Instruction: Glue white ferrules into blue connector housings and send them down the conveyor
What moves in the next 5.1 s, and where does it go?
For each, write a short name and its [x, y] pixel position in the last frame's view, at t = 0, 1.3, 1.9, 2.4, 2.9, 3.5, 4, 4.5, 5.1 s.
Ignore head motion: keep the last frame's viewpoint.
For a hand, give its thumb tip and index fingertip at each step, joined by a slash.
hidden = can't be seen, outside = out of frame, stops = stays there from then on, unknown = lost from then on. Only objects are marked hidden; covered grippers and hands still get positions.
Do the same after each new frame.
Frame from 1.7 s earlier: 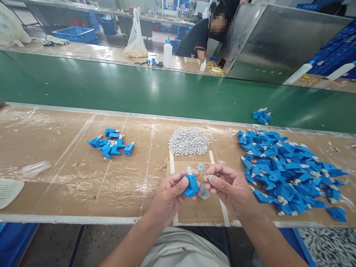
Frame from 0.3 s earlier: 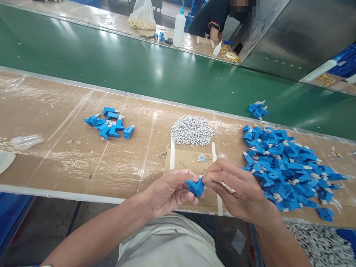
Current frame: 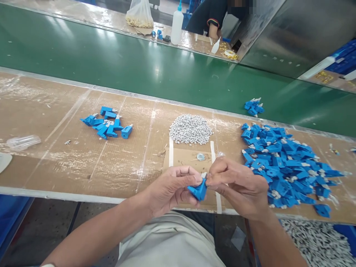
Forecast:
blue connector housing: [199, 190] [209, 194] [214, 197] [89, 113] [92, 108] [96, 103] stops
bunch of blue housings: [254, 108] [254, 108] [254, 108] [254, 108] [254, 108] [215, 84] [244, 88] hidden hidden
left hand: [203, 178]/[200, 184] [224, 188]/[215, 189] [228, 199]/[219, 192] [94, 84]/[87, 80] [109, 74]/[108, 79] [207, 96]/[205, 91] [228, 110]/[226, 100] [250, 142]/[246, 138] [278, 128]/[259, 121]
right hand: [211, 185]/[208, 186] [223, 189]/[211, 177] [222, 195]/[210, 179] unknown

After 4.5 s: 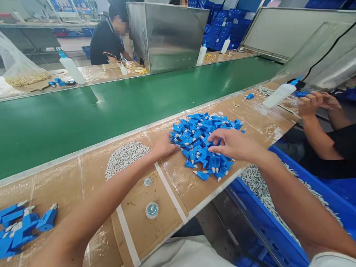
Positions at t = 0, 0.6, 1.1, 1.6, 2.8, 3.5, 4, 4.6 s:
blue connector housing: [202, 175] [200, 178] [185, 185] [121, 225] [135, 234] [134, 240] [137, 243] [129, 242]
thin wooden glue stick: hidden hidden hidden hidden [154, 211] [141, 224] [141, 230] [153, 217]
left hand: [181, 147]/[179, 144] [189, 128]/[179, 126] [190, 192]/[189, 173] [123, 219]/[129, 203] [136, 224]/[144, 218] [137, 229]/[147, 220] [140, 230]/[148, 223] [131, 231]/[139, 223]
right hand: [209, 148]/[208, 141] [202, 180]/[203, 177] [183, 187]/[187, 183] [170, 205]/[170, 200] [161, 204]/[159, 206] [153, 219]/[143, 224] [153, 225]/[137, 235] [159, 212]/[152, 214]

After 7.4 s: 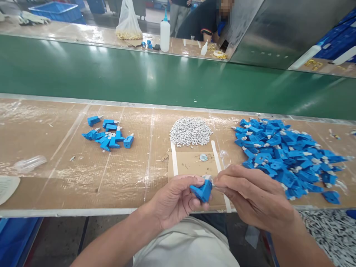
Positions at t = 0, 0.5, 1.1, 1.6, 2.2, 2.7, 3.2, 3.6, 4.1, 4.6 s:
blue connector housing: [202, 191] [202, 192] [203, 188] [213, 195] [125, 144] [124, 148] stops
blue connector housing: hidden hidden hidden hidden hidden [240, 135] [213, 159] [188, 169] [196, 173] [206, 179]
thin wooden glue stick: hidden hidden hidden hidden hidden hidden hidden [211, 176] [217, 174] [220, 169]
left hand: [202, 181]/[205, 188] [204, 182]/[206, 190] [207, 178]/[205, 186] [219, 184]/[214, 193] [129, 149]/[128, 141] [193, 176]/[208, 168] [216, 164]/[219, 154] [192, 169]/[193, 167] [196, 166]/[200, 174] [207, 171]/[213, 179]
right hand: [223, 186]/[214, 186] [226, 191]/[208, 189] [221, 185]/[217, 169] [220, 190]/[208, 177] [254, 150]/[251, 149] [239, 136]/[237, 134] [234, 172]/[229, 159] [211, 175]/[208, 176] [221, 173]/[219, 176] [228, 169]/[227, 170]

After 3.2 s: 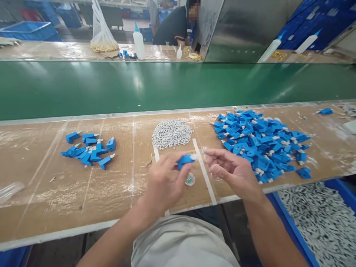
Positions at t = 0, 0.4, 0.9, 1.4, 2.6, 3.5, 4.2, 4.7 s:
blue connector housing: [185, 161] [169, 173] [175, 176] [183, 180] [162, 181] [163, 180] [179, 181] [178, 181]
small white ferrule: hidden hidden hidden hidden hidden [185, 160] [189, 171] [183, 174]
left hand: [188, 165]/[190, 156] [172, 173]/[174, 170] [174, 170]/[180, 177] [183, 173]/[190, 180] [161, 175]/[168, 177] [162, 174]/[169, 177] [179, 174]/[187, 179] [177, 174]/[186, 176]
right hand: [207, 170]/[203, 158] [192, 176]/[191, 176] [199, 172]/[198, 175] [200, 168]/[197, 169] [184, 154]/[181, 155] [184, 160]/[182, 162] [189, 171]/[189, 174] [184, 174]/[184, 177]

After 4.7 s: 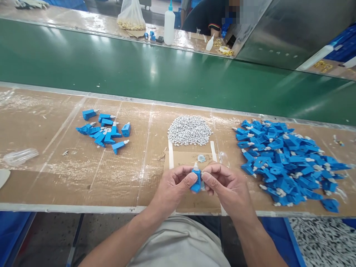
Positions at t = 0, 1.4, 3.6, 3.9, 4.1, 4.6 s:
blue connector housing: hidden [252, 164] [172, 181] [186, 185] [196, 183] [204, 191]
left hand: [198, 174]/[205, 178] [145, 140]/[141, 130] [177, 175]/[181, 179] [191, 182]/[195, 179] [196, 176]/[203, 178] [209, 185]/[211, 192]
right hand: [203, 175]/[201, 178] [251, 164]/[253, 160] unknown

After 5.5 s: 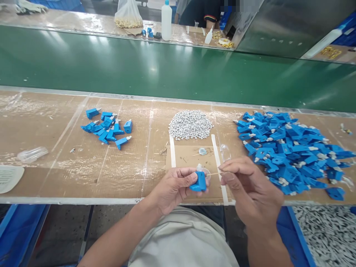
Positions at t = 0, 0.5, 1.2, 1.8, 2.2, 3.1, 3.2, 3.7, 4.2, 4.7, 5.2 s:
blue connector housing: [199, 181] [180, 174] [169, 175] [172, 178] [175, 181] [204, 165] [204, 162] [203, 157] [201, 156] [198, 157] [204, 162]
small white ferrule: hidden hidden hidden hidden hidden [228, 153] [230, 148] [220, 148] [207, 151] hidden hidden
left hand: [202, 175]/[209, 180] [180, 169]/[186, 168] [168, 169]/[179, 170] unknown
right hand: [229, 174]/[227, 173] [214, 155]/[210, 154] [176, 142]/[177, 146] unknown

